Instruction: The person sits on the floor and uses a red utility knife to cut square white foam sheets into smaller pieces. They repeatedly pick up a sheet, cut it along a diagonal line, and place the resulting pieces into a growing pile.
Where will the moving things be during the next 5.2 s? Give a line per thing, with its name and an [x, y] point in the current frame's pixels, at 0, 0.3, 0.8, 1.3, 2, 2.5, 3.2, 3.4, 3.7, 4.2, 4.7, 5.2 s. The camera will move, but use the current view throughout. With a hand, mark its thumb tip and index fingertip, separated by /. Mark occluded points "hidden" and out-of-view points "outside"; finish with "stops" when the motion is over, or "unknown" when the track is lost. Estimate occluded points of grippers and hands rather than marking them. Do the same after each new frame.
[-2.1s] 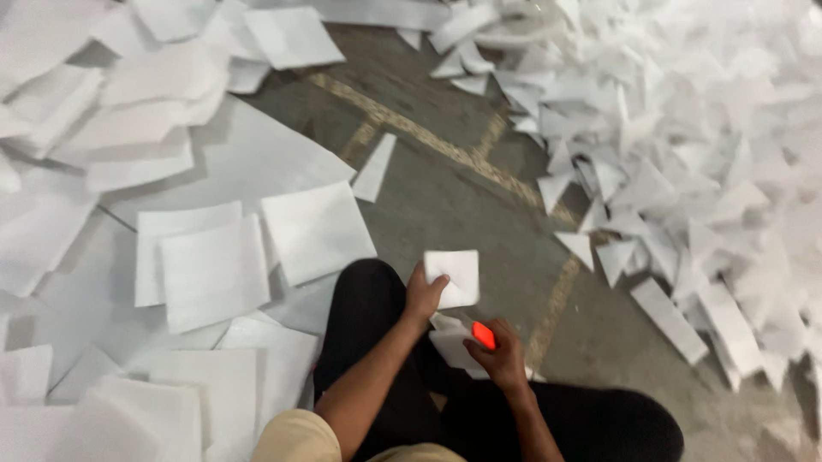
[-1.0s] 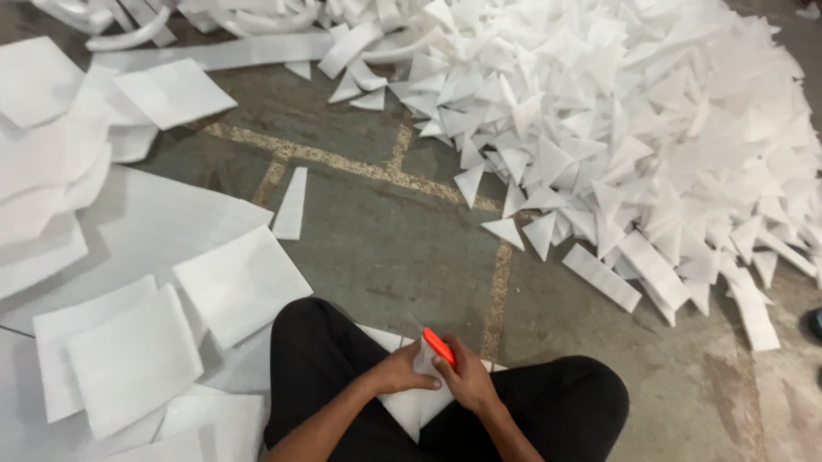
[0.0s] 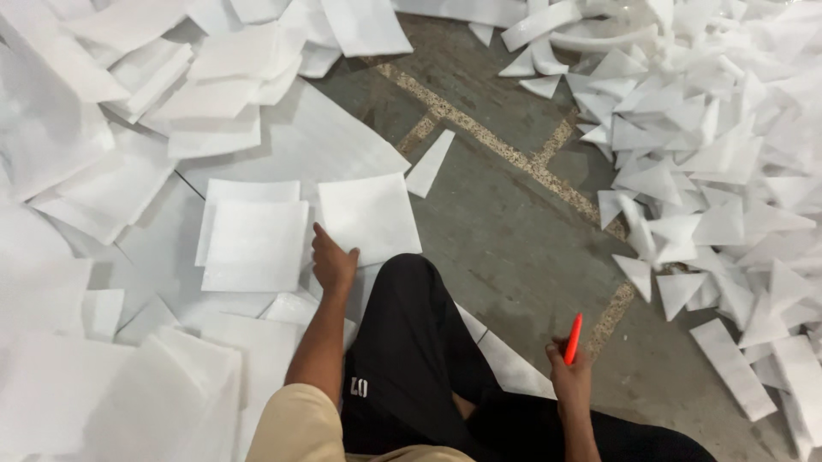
red utility knife: [573, 339] [573, 341] [644, 365] [672, 376] [519, 314] [492, 219] [491, 351] [494, 337] [492, 289] [492, 222] [488, 359] [494, 257]
square white foam sheet: [370, 218] [392, 188] [573, 323] [528, 308] [492, 258] [490, 263] [488, 260] [479, 249] [488, 266] stops
left hand: [355, 250]/[311, 227] [369, 208]/[358, 196] [530, 297]/[522, 271] [491, 278]/[495, 283] [471, 284]/[478, 238] [468, 263]/[473, 241] [465, 288]/[473, 241] [470, 294]/[476, 246] [467, 287]/[465, 239] [468, 282]/[471, 241] [471, 290]/[471, 243] [473, 294]/[473, 248]
right hand: [551, 347]/[555, 343] [551, 346]/[550, 343] [620, 350]/[624, 342] [645, 360]/[638, 360] [515, 344]/[531, 314] [490, 245]/[496, 218] [490, 385]/[497, 351] [490, 363]/[503, 331] [491, 317]/[500, 290] [490, 244]/[494, 222] [488, 389]/[495, 356] [492, 282]/[500, 258]

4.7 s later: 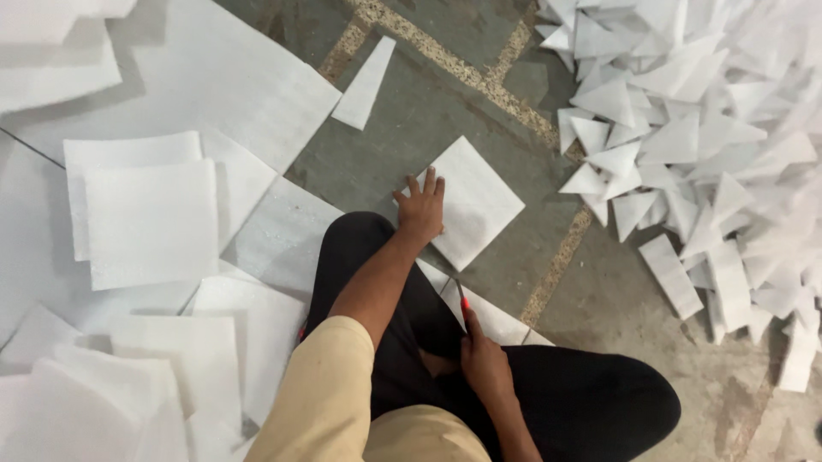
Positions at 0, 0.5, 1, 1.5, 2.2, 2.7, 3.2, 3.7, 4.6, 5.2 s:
red utility knife: [465, 308] [466, 197] [464, 219] [474, 286] [472, 185] [495, 276] [548, 239] [530, 241] [556, 275] [587, 291]
square white foam sheet: [460, 203] [458, 201] [460, 203] [467, 206] [465, 208] [469, 207] [505, 236] [498, 238] [503, 291] [664, 206]
left hand: [440, 232]/[438, 179] [444, 236]/[440, 184] [445, 235]/[442, 184] [446, 225]/[447, 213] [449, 231]/[450, 184] [453, 231]/[457, 191] [490, 218]/[475, 200] [494, 226]/[493, 213] [496, 276]/[468, 231] [625, 243]/[700, 214]
right hand: [467, 339]/[471, 304] [465, 226]/[473, 198] [465, 243]/[468, 218] [475, 317]/[482, 285] [469, 210]/[475, 185] [491, 304]/[503, 286] [531, 241]/[523, 250] [505, 253]/[501, 248] [527, 289]/[546, 279] [591, 284]/[574, 280]

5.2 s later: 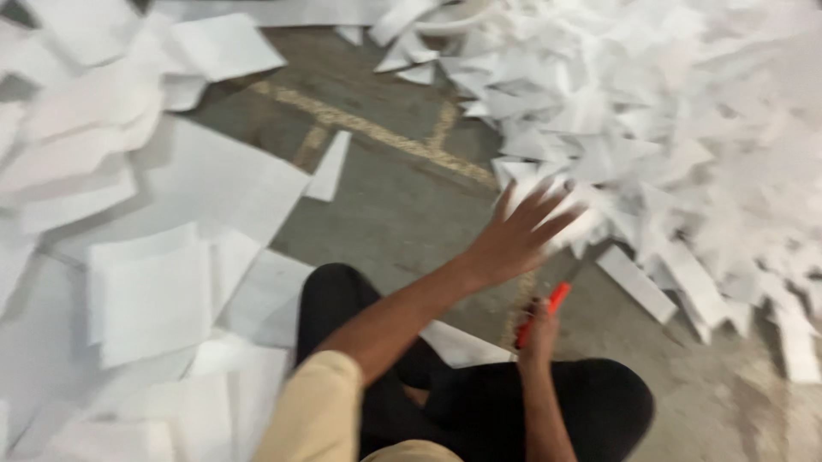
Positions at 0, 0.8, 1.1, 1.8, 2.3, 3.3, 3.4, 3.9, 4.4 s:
red utility knife: [545, 312] [505, 301] [504, 298] [467, 287] [423, 214] [445, 318] [442, 303] [429, 208] [433, 251]
square white foam sheet: [154, 303] [174, 282] [218, 223] [430, 233] [427, 241] [433, 238] [427, 238] stops
left hand: [539, 249]/[573, 211] [233, 293]/[186, 268] [250, 245]/[237, 215] [411, 271]/[409, 227] [407, 256]/[412, 227] [423, 266]/[415, 245] [419, 265]/[415, 242] [418, 274]/[412, 226] [420, 274]/[414, 226]
right hand: [545, 304]/[532, 304] [488, 308]/[492, 302] [492, 310]/[499, 296] [465, 312]/[477, 284] [427, 243]/[426, 212] [449, 350]/[454, 318] [445, 334]/[450, 304] [431, 233]/[433, 207] [437, 271]/[436, 247]

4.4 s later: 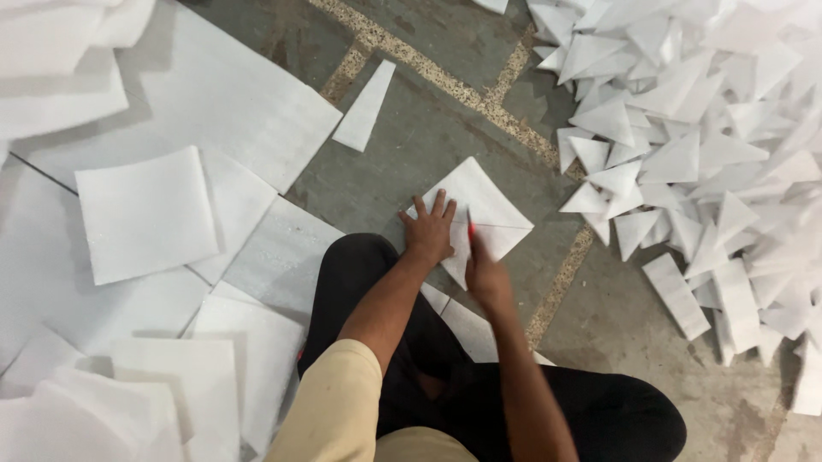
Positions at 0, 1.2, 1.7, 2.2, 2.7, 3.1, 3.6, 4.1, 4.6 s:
red utility knife: [471, 234] [473, 207] [476, 302] [472, 214] [469, 214] [490, 304] [544, 251] [535, 257] [513, 319]
square white foam sheet: [467, 223] [470, 216] [471, 203] [465, 215] [465, 219] [470, 221] [494, 244] [508, 253] [504, 294]
left hand: [452, 255]/[452, 200] [456, 250]/[453, 200] [448, 212]/[450, 210] [445, 235]/[454, 198] [445, 234]/[454, 201] [451, 246]/[460, 209] [474, 227]/[458, 198] [503, 246]/[499, 229] [485, 287]/[484, 278]
right hand: [472, 257]/[475, 229] [474, 232]/[475, 207] [478, 328]/[482, 294] [471, 243]/[478, 214] [469, 238]/[474, 211] [488, 333]/[502, 310] [528, 254]/[524, 259] [514, 266]/[507, 261] [495, 323]/[515, 305]

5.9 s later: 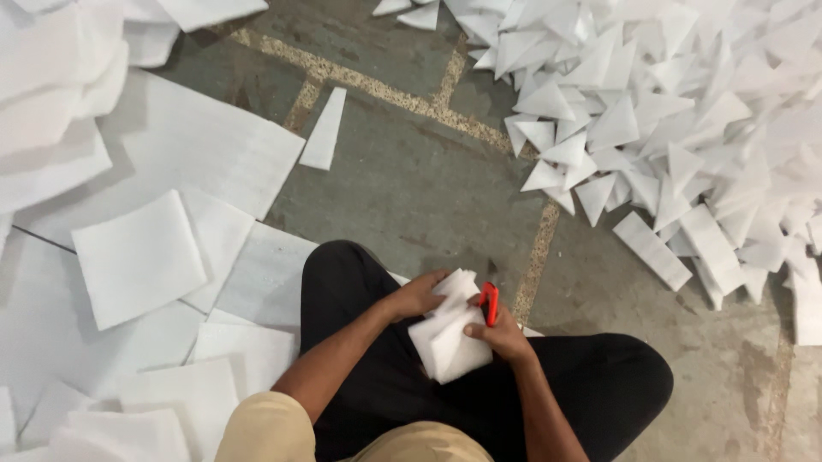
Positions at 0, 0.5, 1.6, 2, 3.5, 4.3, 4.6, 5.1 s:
red utility knife: [491, 303] [481, 304] [500, 298] [444, 285] [489, 293] stops
square white foam sheet: [452, 331] [444, 307] [449, 336] hidden hidden hidden hidden hidden
square white foam sheet: hidden hidden hidden hidden outside outside outside [610, 417]
left hand: [452, 299]/[461, 276] [451, 294]/[456, 272] [472, 342]/[481, 307] [673, 129]/[682, 47] [451, 238]/[462, 206] outside [568, 422]/[556, 420] [624, 430]/[631, 370]
right hand: [467, 332]/[471, 305] [456, 315]/[466, 295] [493, 301]/[493, 288] [444, 317]/[453, 292] outside outside outside outside

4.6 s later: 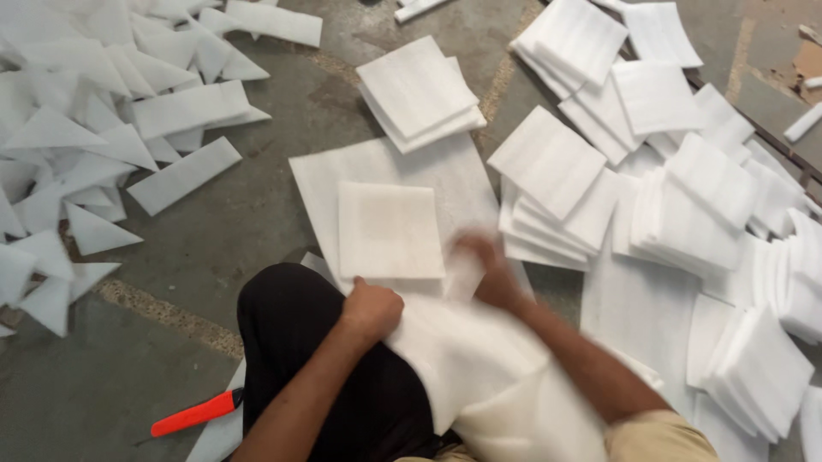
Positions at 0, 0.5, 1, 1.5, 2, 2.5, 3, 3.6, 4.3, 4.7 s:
square white foam sheet: [389, 231] [394, 231] [325, 217] [397, 195] [106, 315] [142, 410] outside hidden hidden hidden
thick stack of foam squares: [552, 186] [513, 184] [481, 222] [457, 245] [487, 87] [435, 89] outside outside stops
left hand: [384, 310]/[384, 313] [403, 241]/[351, 214] [306, 236]/[289, 216] [372, 203]/[346, 205] [116, 359]/[38, 377] [136, 455]/outside outside outside outside outside
right hand: [451, 296]/[459, 259] [524, 203]/[572, 191] [506, 231]/[533, 190] [476, 223]/[483, 201] [495, 102]/[506, 120] [453, 109]/[465, 88] [50, 460]/[26, 408] outside outside outside

